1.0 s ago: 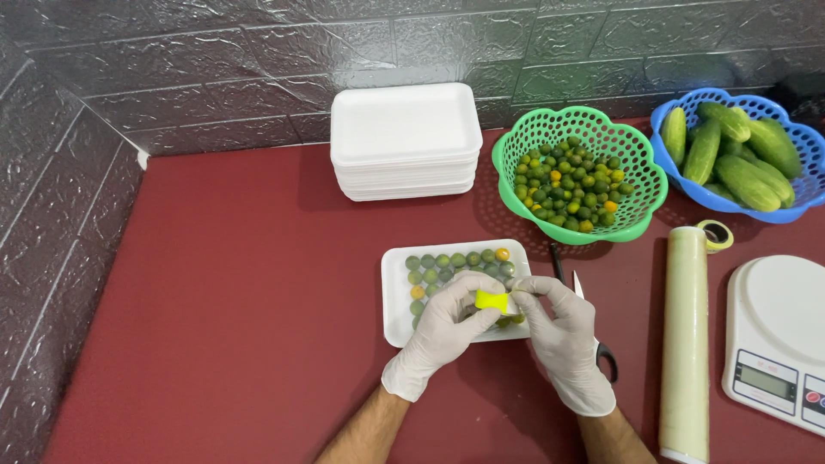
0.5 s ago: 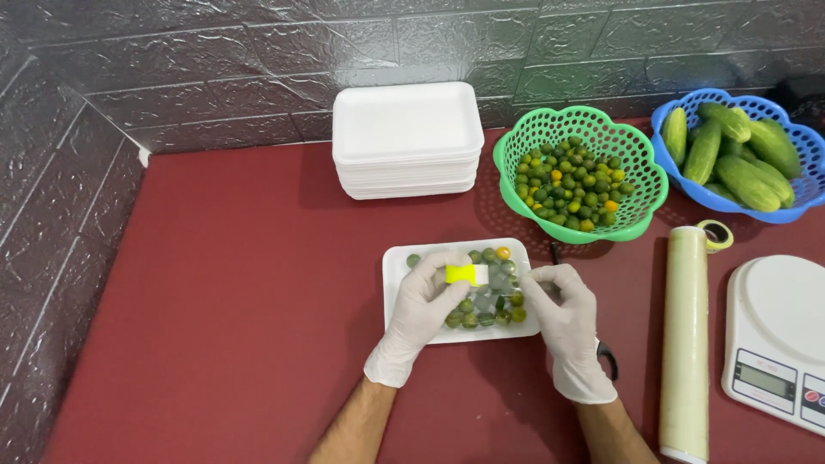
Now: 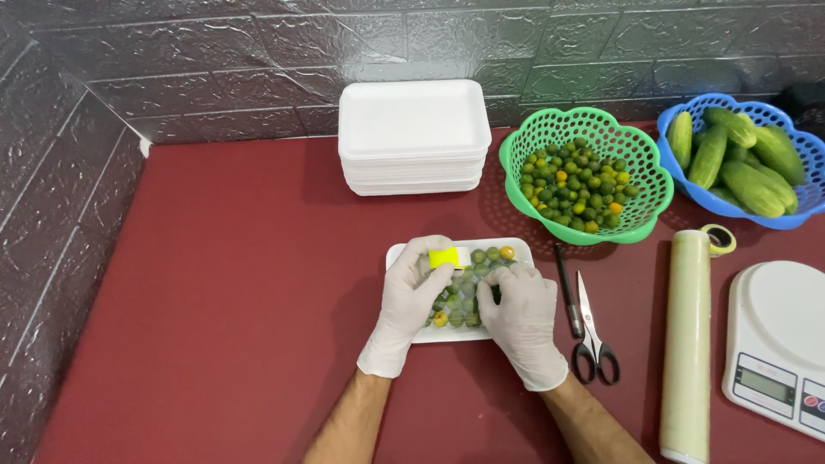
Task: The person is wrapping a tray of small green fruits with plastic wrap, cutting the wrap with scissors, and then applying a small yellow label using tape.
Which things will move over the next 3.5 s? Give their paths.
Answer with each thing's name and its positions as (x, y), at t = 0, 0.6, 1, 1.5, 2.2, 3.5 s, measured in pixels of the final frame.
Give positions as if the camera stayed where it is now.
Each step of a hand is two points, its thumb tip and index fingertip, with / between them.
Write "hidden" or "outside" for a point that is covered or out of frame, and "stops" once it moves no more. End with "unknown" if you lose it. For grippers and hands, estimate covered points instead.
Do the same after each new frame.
roll of yellow labels: (447, 258) (452, 259) (452, 260) (466, 268) (544, 258) (611, 274)
left hand: (452, 264)/(447, 243) (458, 267)/(452, 246) (458, 268)/(453, 247) (470, 274)/(467, 251) (462, 275)/(461, 235) (390, 300)/(381, 273)
right hand: (486, 284)/(491, 287) (469, 300)/(484, 289) (467, 306)/(473, 292) (523, 278)/(519, 256) (547, 274)/(552, 266) (535, 288)/(539, 269)

